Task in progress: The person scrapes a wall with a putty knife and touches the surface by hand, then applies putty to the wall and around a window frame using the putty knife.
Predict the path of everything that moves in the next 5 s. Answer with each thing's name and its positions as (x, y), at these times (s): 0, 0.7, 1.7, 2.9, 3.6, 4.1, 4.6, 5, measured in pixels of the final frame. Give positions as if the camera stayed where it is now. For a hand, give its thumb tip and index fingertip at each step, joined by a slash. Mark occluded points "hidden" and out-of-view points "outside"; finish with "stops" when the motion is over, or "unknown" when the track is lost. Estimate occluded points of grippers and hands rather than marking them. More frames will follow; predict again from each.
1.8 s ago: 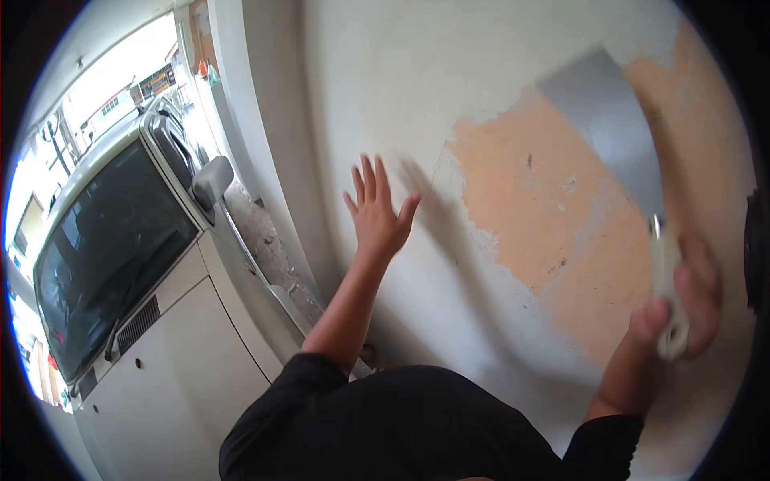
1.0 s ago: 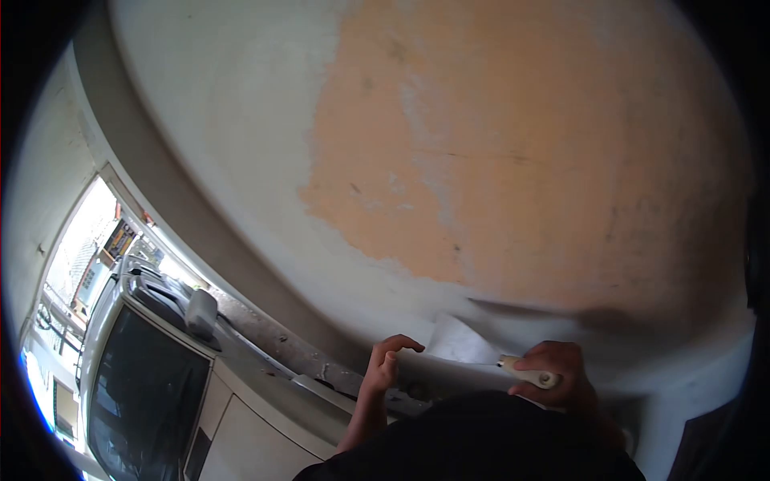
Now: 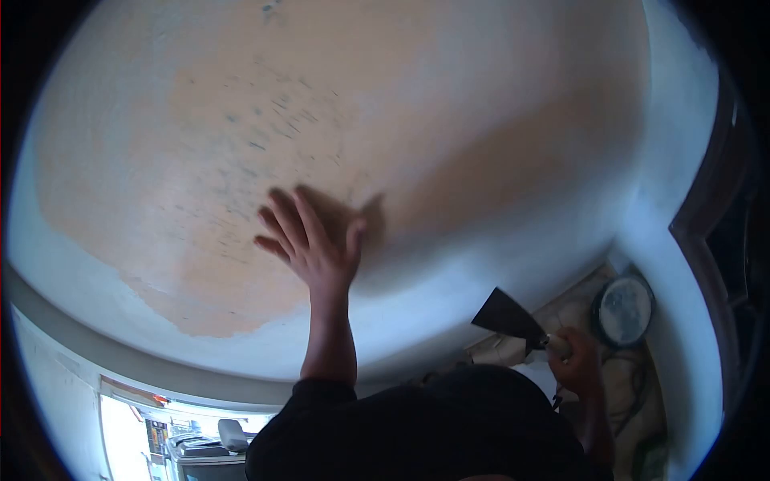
putty knife with cream handle: (529, 331) (549, 354) (553, 269) (584, 278) (658, 206) (713, 217) hidden hidden
left hand: (365, 221)/(292, 192) (476, 338)/(481, 310) (406, 229)/(381, 204) (396, 257)/(390, 245) (529, 167)/(518, 146) (650, 19)/(648, 15) (668, 30)/(664, 20) unknown
right hand: (553, 352)/(557, 337) (564, 383)/(574, 366) (559, 304)/(565, 280) (566, 313)/(590, 288) (660, 243)/(666, 218) (706, 249)/(717, 235) unknown

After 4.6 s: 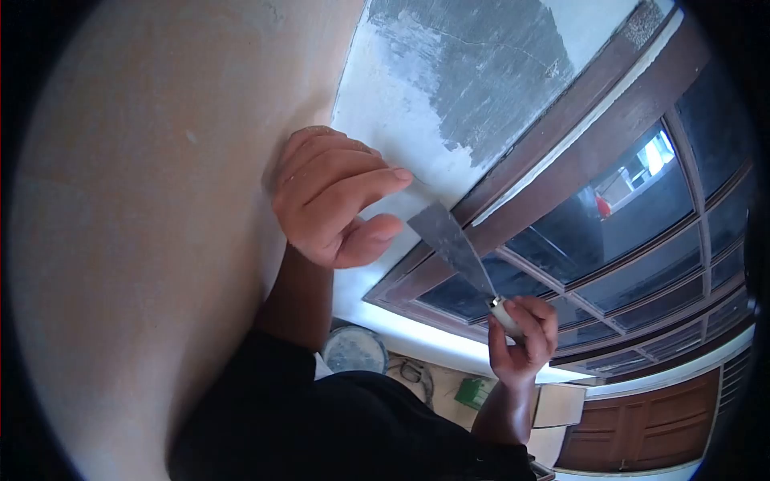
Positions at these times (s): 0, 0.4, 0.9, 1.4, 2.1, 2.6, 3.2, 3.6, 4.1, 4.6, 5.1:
putty knife with cream handle: (476, 275) (481, 228) (434, 222) (421, 216) (424, 216) (422, 209) (420, 214) (421, 215) (423, 209) (425, 215) (424, 215)
left hand: (406, 222)/(403, 170) (470, 231)/(496, 203) (456, 181)/(451, 142) (445, 173)/(431, 146) (448, 188)/(429, 150) (442, 178)/(427, 139) (441, 175)/(429, 141) (437, 171)/(426, 141) (441, 170)/(427, 137) (444, 176)/(423, 137) (443, 177)/(422, 141)
right hand: (493, 318)/(509, 304) (485, 280)/(508, 266) (424, 288)/(448, 235) (411, 275)/(434, 227) (414, 273)/(440, 224) (414, 268)/(437, 218) (408, 270)/(438, 219) (412, 273)/(439, 222) (414, 270)/(439, 219) (417, 278)/(441, 222) (418, 279)/(440, 224)

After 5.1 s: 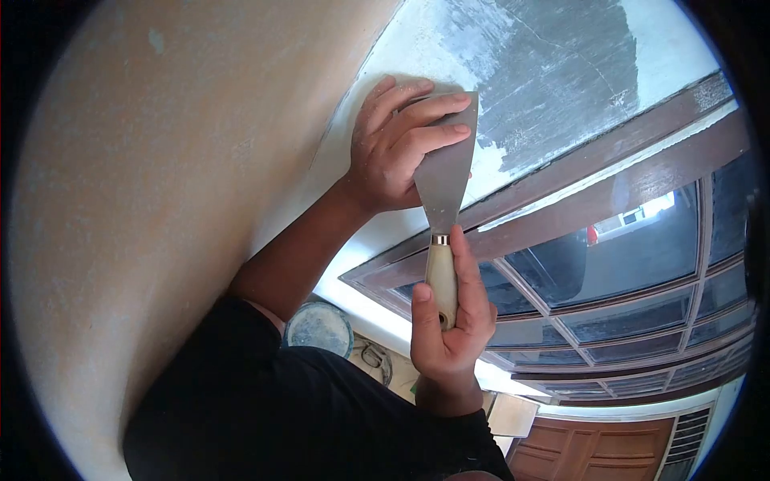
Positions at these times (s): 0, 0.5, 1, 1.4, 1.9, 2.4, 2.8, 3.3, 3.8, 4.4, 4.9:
putty knife with cream handle: (442, 214) (438, 212) (436, 211) (436, 210) (434, 215) (435, 212) (437, 210) (432, 201) (438, 209) stops
left hand: (468, 175)/(459, 129) (466, 170)/(460, 133) (463, 168)/(458, 133) (460, 161)/(456, 130) (459, 162)/(456, 132) (458, 157)/(453, 129) (459, 159)/(454, 125) (456, 155)/(447, 121) (458, 156)/(450, 120) (455, 153)/(449, 123) (460, 159)/(455, 127)
right hand: (420, 285)/(458, 228) (417, 280)/(457, 223) (413, 281)/(454, 223) (415, 278)/(454, 221) (413, 288)/(455, 226) (415, 282)/(455, 222) (418, 282)/(457, 222) (417, 272)/(453, 212) (422, 280)/(460, 219) stops

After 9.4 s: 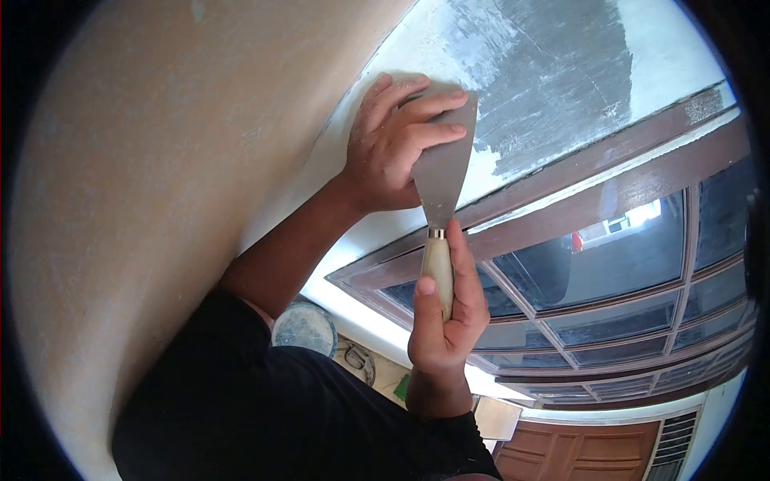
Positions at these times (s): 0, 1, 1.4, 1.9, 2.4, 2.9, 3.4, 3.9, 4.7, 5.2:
putty knife with cream handle: (438, 209) (444, 210) (434, 206) (432, 204) (436, 203) (433, 209) (435, 206) (427, 196) stops
left hand: (459, 167)/(457, 131) (458, 162)/(457, 129) (459, 162)/(456, 129) (457, 162)/(453, 128) (460, 161)/(455, 125) (454, 163)/(453, 133) (461, 177)/(453, 134) (455, 156)/(449, 121) (450, 144)/(443, 120) (449, 150)/(443, 124)
right hand: (425, 275)/(461, 219) (429, 272)/(461, 220) (423, 273)/(456, 221) (418, 274)/(449, 220) (426, 269)/(457, 217) (420, 282)/(450, 225) (420, 271)/(448, 222) (413, 265)/(440, 212) (408, 264)/(443, 211) (408, 270)/(440, 217)

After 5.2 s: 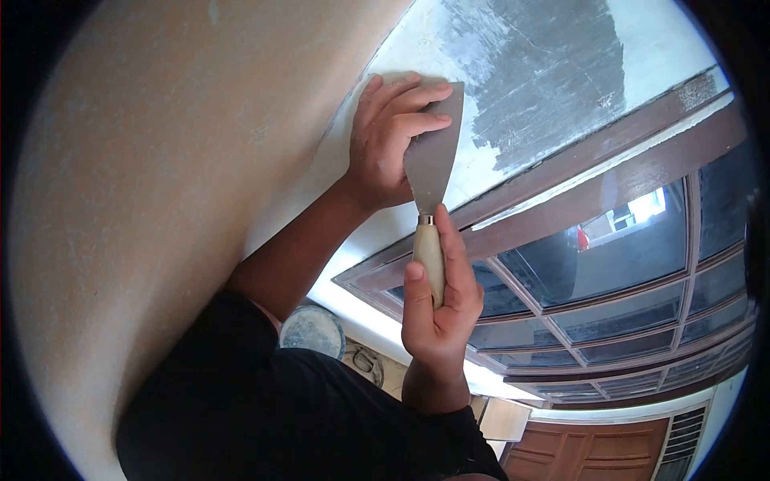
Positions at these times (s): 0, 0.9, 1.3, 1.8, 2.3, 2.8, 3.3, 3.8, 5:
putty knife with cream handle: (427, 196) (430, 191) (427, 198) (429, 193) (431, 192) (430, 189) (430, 186) (429, 191) (457, 292)
left hand: (450, 146)/(442, 121) (454, 146)/(448, 119) (452, 152)/(446, 125) (454, 144)/(448, 117) (455, 145)/(451, 123) (451, 142)/(444, 116) (450, 136)/(441, 110) (449, 139)/(440, 114) (457, 154)/(434, 102)
right hand: (413, 264)/(442, 211) (415, 259)/(444, 206) (410, 262)/(444, 210) (411, 260)/(441, 207) (410, 259)/(442, 207) (415, 255)/(445, 202) (415, 254)/(446, 200) (419, 264)/(442, 207) (434, 347)/(457, 316)

